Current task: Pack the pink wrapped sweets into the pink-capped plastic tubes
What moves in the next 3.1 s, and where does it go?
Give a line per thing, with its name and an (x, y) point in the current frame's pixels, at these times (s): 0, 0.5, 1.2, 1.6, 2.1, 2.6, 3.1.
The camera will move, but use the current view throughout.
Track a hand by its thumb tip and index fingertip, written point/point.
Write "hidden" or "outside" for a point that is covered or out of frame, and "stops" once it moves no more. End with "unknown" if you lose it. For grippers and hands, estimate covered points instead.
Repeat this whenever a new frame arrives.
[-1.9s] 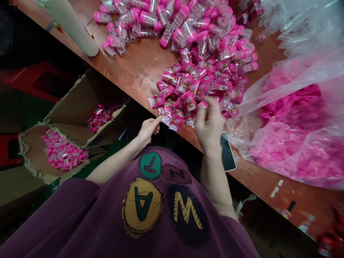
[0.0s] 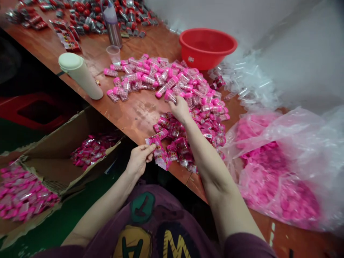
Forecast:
pink printed wrapper sleeve: (161, 156) (166, 163) (171, 164) (169, 165) (173, 166) (173, 167) (195, 159)
pink-capped clear tube of sweets: (171, 97) (181, 161) (177, 176) (175, 179) (176, 176) (173, 169) (195, 159)
left hand: (158, 144)/(152, 152) (166, 148)/(158, 155) (173, 158)/(166, 165) (177, 164)/(169, 175) (178, 170)/(174, 180) (177, 176)/(167, 187) (157, 163)/(155, 173)
right hand: (171, 102)/(170, 103) (182, 165)/(178, 164) (181, 180)/(177, 173) (177, 181)/(175, 174) (174, 176)/(177, 171) (173, 182)/(174, 167) (200, 154)/(208, 143)

